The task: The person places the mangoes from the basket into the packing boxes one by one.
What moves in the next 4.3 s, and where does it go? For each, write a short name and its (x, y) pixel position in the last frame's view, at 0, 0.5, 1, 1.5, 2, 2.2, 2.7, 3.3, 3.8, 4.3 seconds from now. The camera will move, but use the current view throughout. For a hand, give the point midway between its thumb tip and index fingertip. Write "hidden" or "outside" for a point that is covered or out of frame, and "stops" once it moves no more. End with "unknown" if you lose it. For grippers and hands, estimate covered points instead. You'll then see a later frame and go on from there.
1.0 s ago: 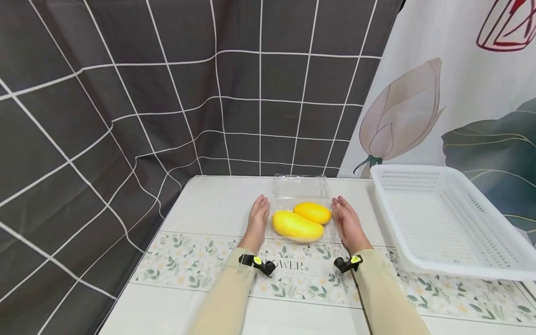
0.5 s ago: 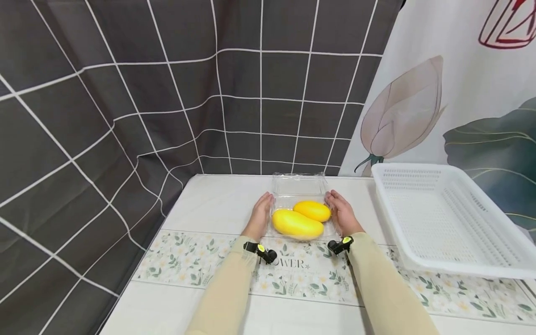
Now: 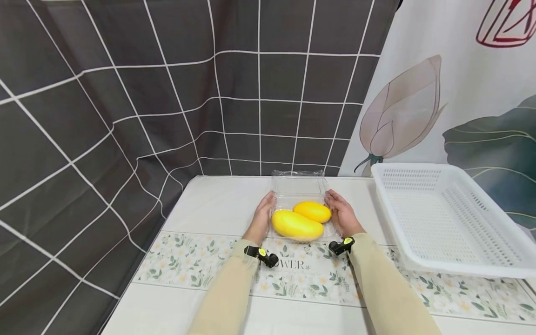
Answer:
clear plastic clamshell box: (300, 207) (300, 204) (299, 197) (301, 193) (301, 192) (302, 191) (303, 190) (302, 192) (302, 197) (302, 203)
left hand: (277, 197) (276, 196) (275, 195) (277, 187) (277, 175) (276, 168) (277, 156) unknown
right hand: (333, 195) (333, 194) (332, 193) (333, 186) (333, 174) (334, 166) (336, 156) (337, 154) (341, 160) (340, 172)

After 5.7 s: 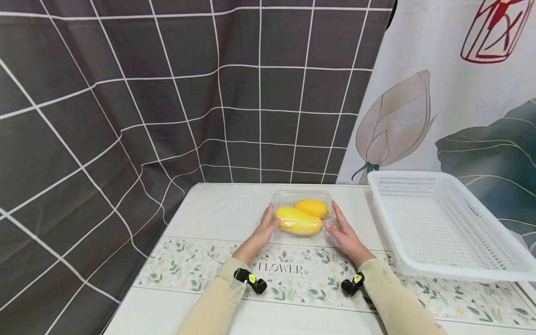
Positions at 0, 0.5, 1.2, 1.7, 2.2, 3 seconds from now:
left hand: (279, 210) (278, 211) (276, 213) (278, 228) (284, 231) unknown
right hand: (334, 212) (336, 213) (341, 216) (339, 233) (335, 235) unknown

